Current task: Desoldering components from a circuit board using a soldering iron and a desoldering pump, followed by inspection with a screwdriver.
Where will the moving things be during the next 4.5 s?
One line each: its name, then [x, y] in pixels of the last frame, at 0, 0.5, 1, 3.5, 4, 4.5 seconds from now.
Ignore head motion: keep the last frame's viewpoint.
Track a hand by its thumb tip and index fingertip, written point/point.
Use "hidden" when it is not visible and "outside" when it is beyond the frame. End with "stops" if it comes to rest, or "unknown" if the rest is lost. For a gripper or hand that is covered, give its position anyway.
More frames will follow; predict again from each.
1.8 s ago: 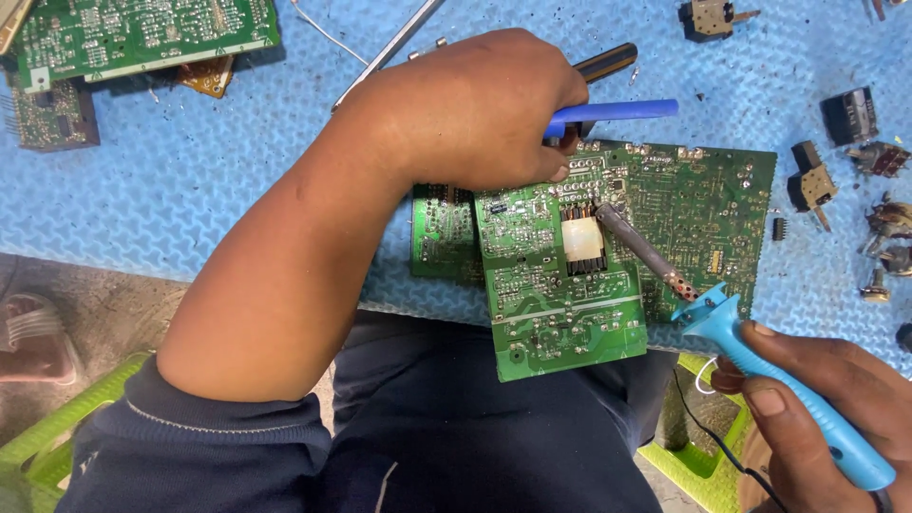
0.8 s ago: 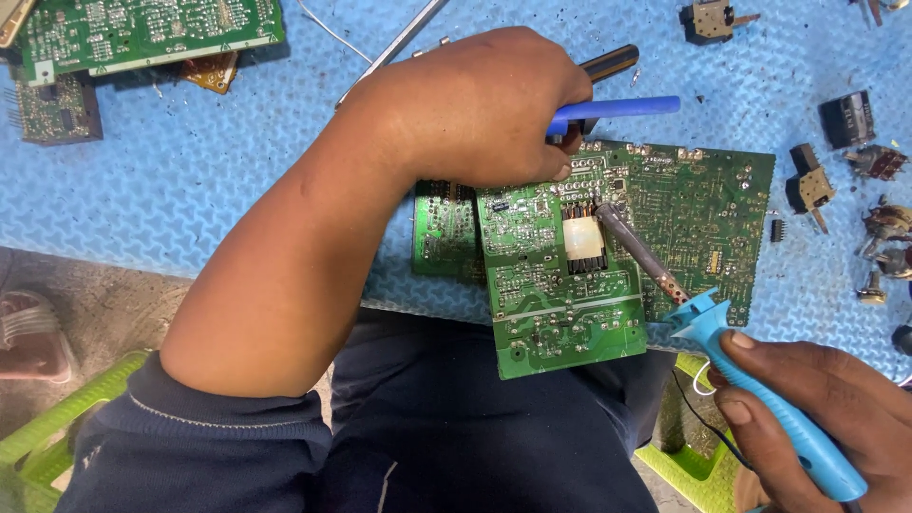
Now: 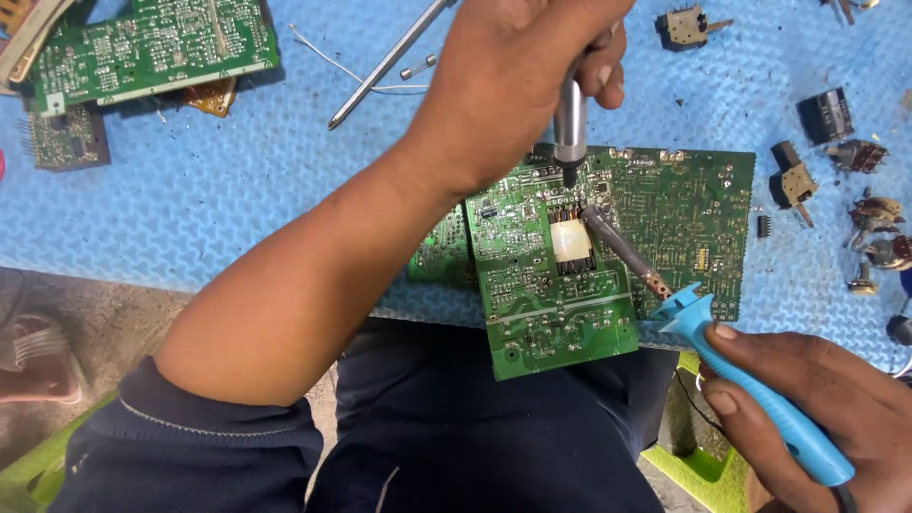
light blue soldering iron: [712, 345] [715, 345] [714, 345] hidden outside hidden
blue and silver desoldering pump: [573, 78] [592, 79] [606, 84] [490, 39] [481, 39] [487, 30]
left hand: outside/[605, 45] [657, 31]/outside [671, 62]/[690, 20] [531, 51]/outside [529, 46]/outside [533, 40]/outside
right hand: [722, 416]/[713, 335] [720, 408]/[716, 333] [722, 413]/[715, 334] outside outside outside

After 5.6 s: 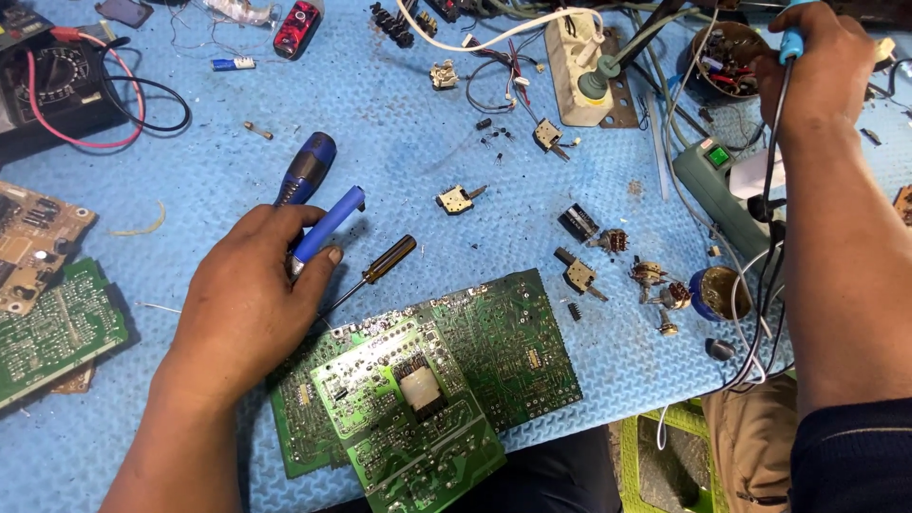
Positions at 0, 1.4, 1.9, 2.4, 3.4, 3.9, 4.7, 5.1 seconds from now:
blue and silver desoldering pump: [301, 258] [294, 261] [327, 253] [328, 264] [304, 315] stops
small screwdriver with dark amber handle: [366, 278] [366, 278] [366, 278] [366, 278] [407, 244] [550, 344] [582, 388] [606, 385]
green and brown circuit board with transformer: [408, 418] [408, 418] [408, 418] [408, 418] [426, 415] [427, 413] [433, 430] [415, 330]
left hand: [330, 258]/[322, 219] [329, 252]/[320, 215] [368, 251]/[357, 214] [370, 250]/[359, 226] [380, 478]/[415, 402] [397, 471]/[419, 409] [403, 483]/[430, 407] [342, 318]/[361, 322]
right hand: [777, 62]/[782, 25] [771, 21]/outside unknown

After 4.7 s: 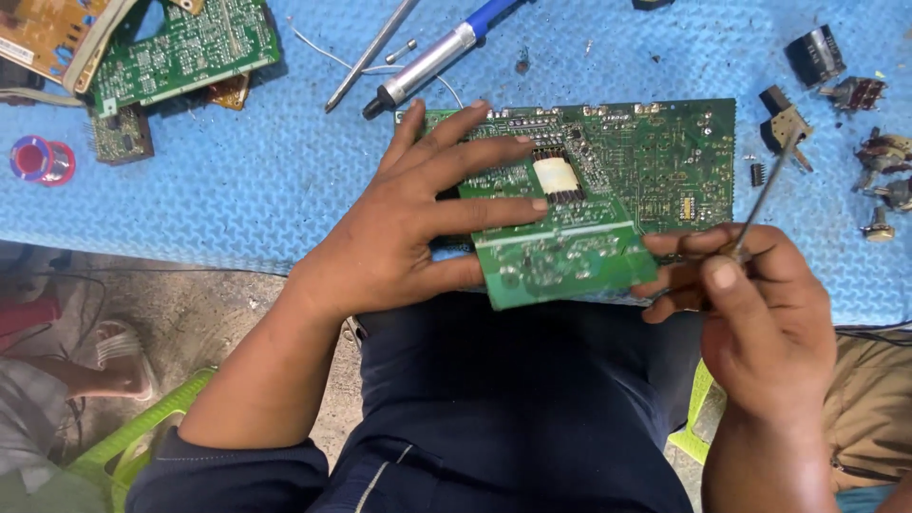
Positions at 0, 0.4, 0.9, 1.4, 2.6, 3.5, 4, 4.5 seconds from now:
small screwdriver with dark amber handle: [741, 239] [792, 233] [700, 256] [671, 252] [557, 151] [562, 184] [647, 221] [662, 188]
green and brown circuit board with transformer: [550, 217] [596, 25] [578, 99] [570, 119] [551, 118] [552, 114] [563, 109] [583, 105]
left hand: [496, 271]/[542, 213] [494, 17]/[504, 62] outside/[555, 11] [584, 35]/[557, 61] [561, 64]/[561, 68] [567, 64]/[529, 55] [589, 74]/[549, 65] [597, 75]/[585, 66]
right hand: [714, 265]/[695, 245] [757, 251]/[747, 208] [690, 281]/[702, 234] [667, 274]/[673, 233] [530, 178]/[565, 145] [548, 189]/[570, 163] [678, 251]/[677, 220] [677, 235]/[666, 196]

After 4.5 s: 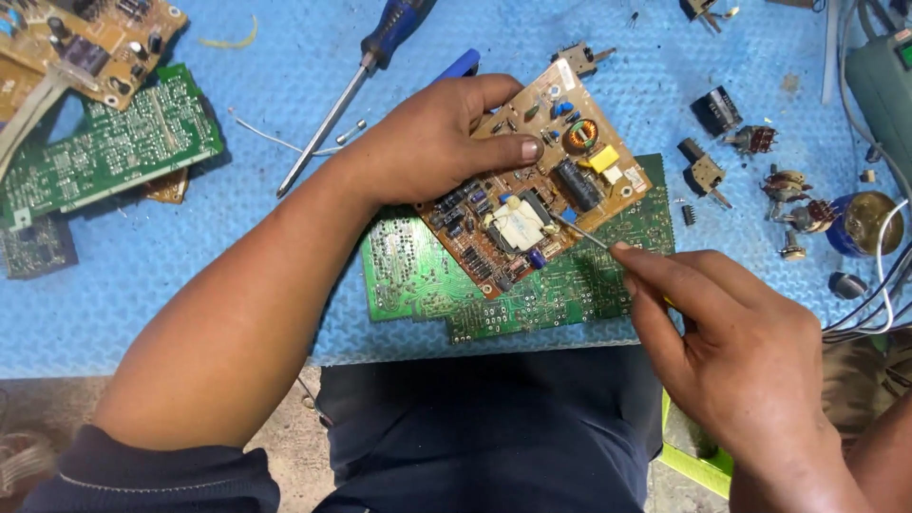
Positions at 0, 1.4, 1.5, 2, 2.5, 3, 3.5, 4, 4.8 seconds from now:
small screwdriver with dark amber handle: [620, 256] [592, 263] [591, 261] [587, 265] [591, 251] [591, 250] [593, 249] [607, 246] [729, 215]
green and brown circuit board with transformer: [533, 178] [527, 175] [528, 176] [531, 175] [528, 167] [530, 162] [529, 166] [533, 163] [554, 67]
left hand: [539, 147]/[526, 137] [535, 142]/[537, 131] [536, 141]/[538, 129] [535, 143]/[541, 124] [534, 141]/[531, 123] [526, 124]/[542, 109] [527, 130]/[544, 108] [529, 131]/[553, 103] [512, 88]/[510, 60]
right hand: [633, 285]/[618, 250] [596, 291]/[597, 251] [592, 293]/[595, 254] [584, 307]/[592, 259] [590, 292]/[594, 243] [596, 281]/[598, 247] [598, 279]/[598, 241] [614, 268]/[608, 244] [700, 232]/[720, 214]

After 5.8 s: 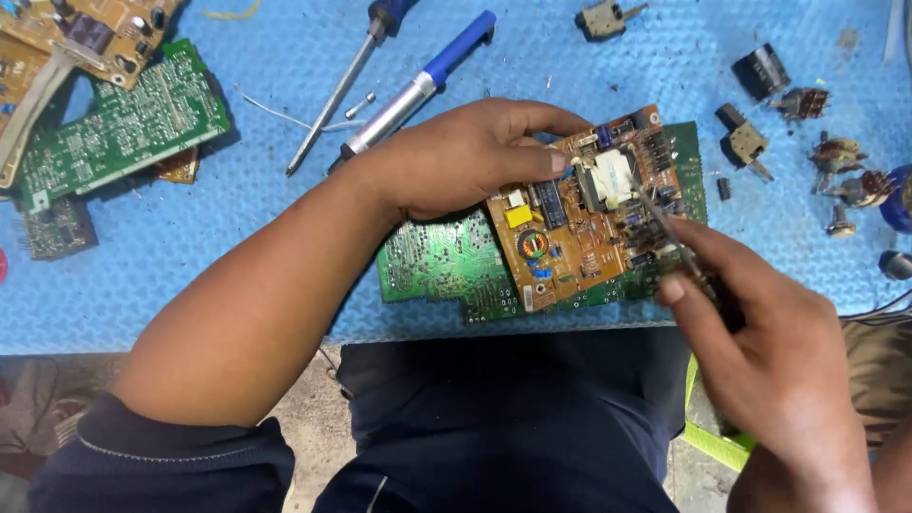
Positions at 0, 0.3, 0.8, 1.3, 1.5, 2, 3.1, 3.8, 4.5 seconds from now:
small screwdriver with dark amber handle: [685, 255] [631, 268] [629, 271] [624, 278] [617, 276] [607, 268] [610, 276] [602, 272] [601, 267]
left hand: [568, 162]/[595, 136] [576, 172]/[593, 135] [573, 168]/[592, 134] [570, 162]/[614, 110] [573, 153]/[612, 110] [551, 139]/[591, 111] [559, 151]/[585, 122] [559, 262]/[584, 117] [561, 257]/[578, 116]
right hand: [671, 282]/[672, 222] [638, 315]/[636, 249] [630, 316]/[627, 244] [618, 319]/[625, 258] [613, 311]/[624, 258] [605, 294]/[616, 255] [610, 311]/[613, 260] [605, 296]/[605, 257] [603, 299]/[600, 252]

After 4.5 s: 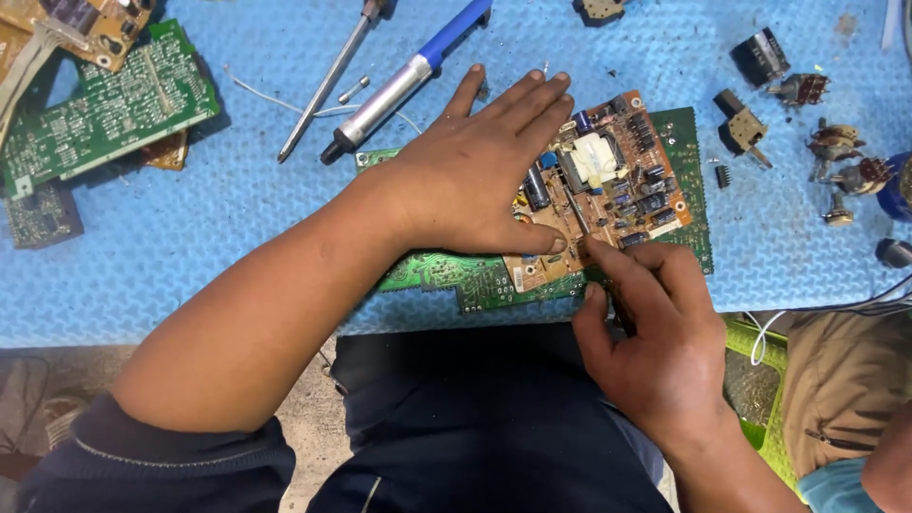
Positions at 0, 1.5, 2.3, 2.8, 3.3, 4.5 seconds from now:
small screwdriver with dark amber handle: [596, 256] [608, 257] [617, 251] [624, 248] [606, 260] [645, 220]
left hand: [555, 247]/[572, 103] [568, 210]/[567, 100] [562, 220]/[567, 102] stops
right hand: [598, 289]/[595, 241] [611, 299]/[607, 239] [623, 285]/[620, 238] [624, 276]/[615, 215] [596, 307]/[629, 219] [645, 237]/[636, 189]

